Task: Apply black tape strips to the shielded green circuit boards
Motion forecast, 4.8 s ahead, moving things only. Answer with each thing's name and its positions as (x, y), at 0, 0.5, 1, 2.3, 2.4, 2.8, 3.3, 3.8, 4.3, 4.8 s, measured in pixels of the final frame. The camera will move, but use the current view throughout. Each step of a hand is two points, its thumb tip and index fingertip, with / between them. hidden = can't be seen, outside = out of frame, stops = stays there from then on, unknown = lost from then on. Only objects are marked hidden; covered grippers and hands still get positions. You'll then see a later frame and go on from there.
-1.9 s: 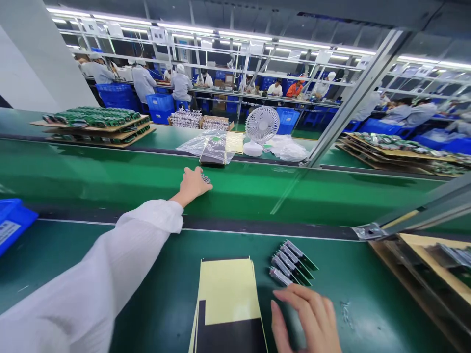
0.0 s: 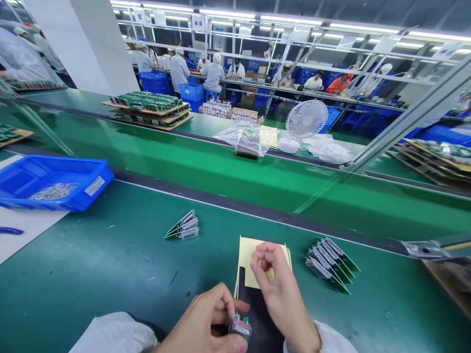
shielded green circuit board: (241, 329) (240, 325) (234, 303) (258, 290) (258, 290) (257, 291) (255, 289) (259, 297) (260, 297) (265, 297)
black tape strip: (242, 275) (243, 271) (265, 266) (259, 296) (259, 297) (258, 298) (260, 299) (260, 302) (261, 305) (266, 305)
left hand: (250, 346)/(231, 317) (252, 335)/(230, 313) (247, 286)/(229, 279) (263, 323)/(257, 261) (265, 321)/(258, 262) (267, 302)/(256, 265) (261, 289)/(255, 264) (267, 299)/(262, 272) (260, 296)/(261, 267) (265, 305)/(263, 273)
right hand: (256, 259)/(256, 252) (250, 266)/(241, 269) (276, 260)/(278, 281) (269, 295)/(271, 314) (268, 295)/(271, 314) (267, 294)/(269, 314) (265, 298)/(265, 292) (265, 299)/(267, 304) (265, 300)/(266, 301) (269, 298)/(272, 303)

